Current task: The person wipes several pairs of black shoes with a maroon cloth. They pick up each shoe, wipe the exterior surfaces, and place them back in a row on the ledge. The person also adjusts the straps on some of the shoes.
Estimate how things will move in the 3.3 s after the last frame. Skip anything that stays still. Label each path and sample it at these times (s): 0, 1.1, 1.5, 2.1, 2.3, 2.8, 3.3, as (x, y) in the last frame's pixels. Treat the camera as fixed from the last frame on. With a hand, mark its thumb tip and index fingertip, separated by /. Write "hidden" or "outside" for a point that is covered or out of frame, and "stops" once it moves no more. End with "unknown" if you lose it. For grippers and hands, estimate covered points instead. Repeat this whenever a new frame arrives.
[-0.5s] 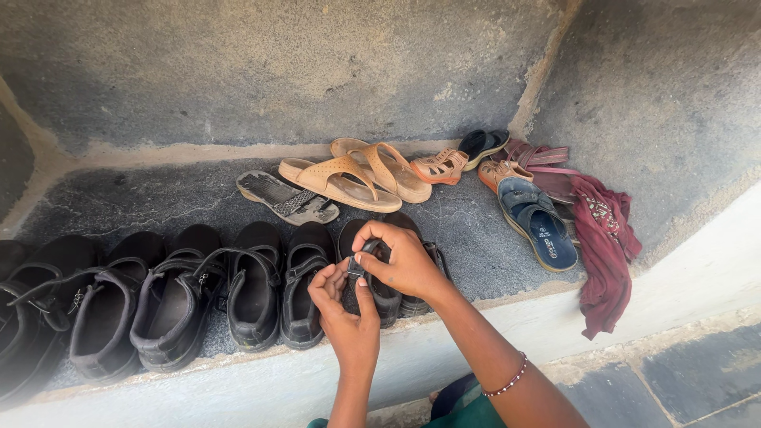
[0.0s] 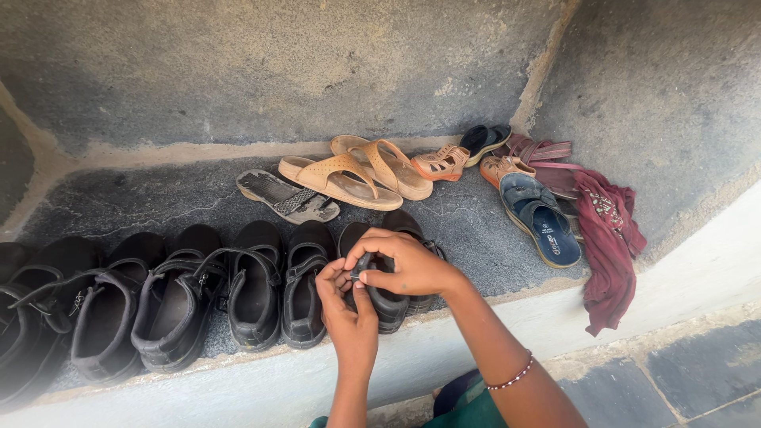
left hand: (358, 280)/(343, 261) (360, 284)/(345, 276) (361, 286)/(345, 277) (362, 297)/(357, 292) (359, 292)/(359, 290) (366, 281)/(352, 280) (366, 280)/(351, 276)
right hand: (360, 277)/(351, 265) (362, 283)/(355, 270) (366, 285)/(360, 271) (363, 276)/(366, 263) (363, 262)/(362, 263) stops

